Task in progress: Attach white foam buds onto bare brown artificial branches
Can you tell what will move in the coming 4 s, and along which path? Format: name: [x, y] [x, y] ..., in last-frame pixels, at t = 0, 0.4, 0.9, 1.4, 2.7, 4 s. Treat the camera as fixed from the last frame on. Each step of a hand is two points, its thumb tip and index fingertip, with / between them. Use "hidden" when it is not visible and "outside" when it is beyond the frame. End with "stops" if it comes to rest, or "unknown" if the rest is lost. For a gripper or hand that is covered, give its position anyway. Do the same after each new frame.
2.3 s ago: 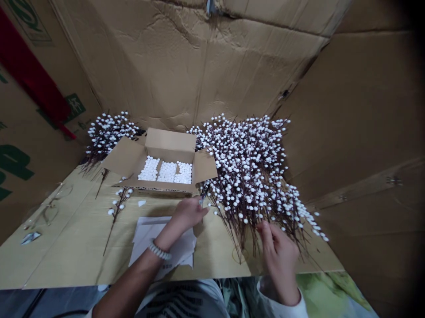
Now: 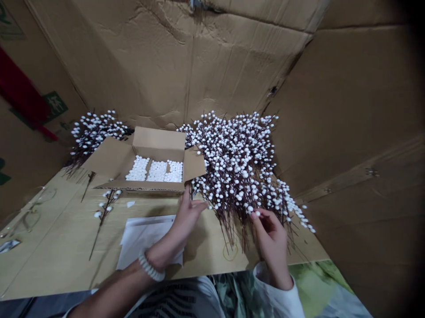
brown branch with white foam buds: [253, 203] [247, 206] [234, 203] [226, 203] [224, 199] [222, 203]
left hand: [206, 200]/[190, 185] [238, 237]/[240, 224] [242, 214]/[233, 205] [230, 200]/[225, 195] [225, 196]/[219, 192] [232, 207]/[219, 194]
right hand: [252, 214]/[253, 212] [246, 215]/[246, 213] [234, 220]/[234, 214] [231, 229]/[228, 228] [241, 237]/[236, 236] [226, 231]/[220, 237]

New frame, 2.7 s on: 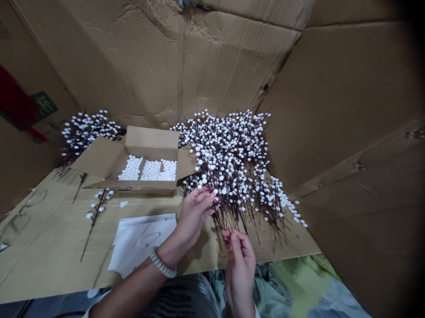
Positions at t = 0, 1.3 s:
left hand: [216, 193]/[210, 190] [223, 204]/[210, 192]
right hand: [233, 234]/[229, 233] [218, 228]/[213, 234]

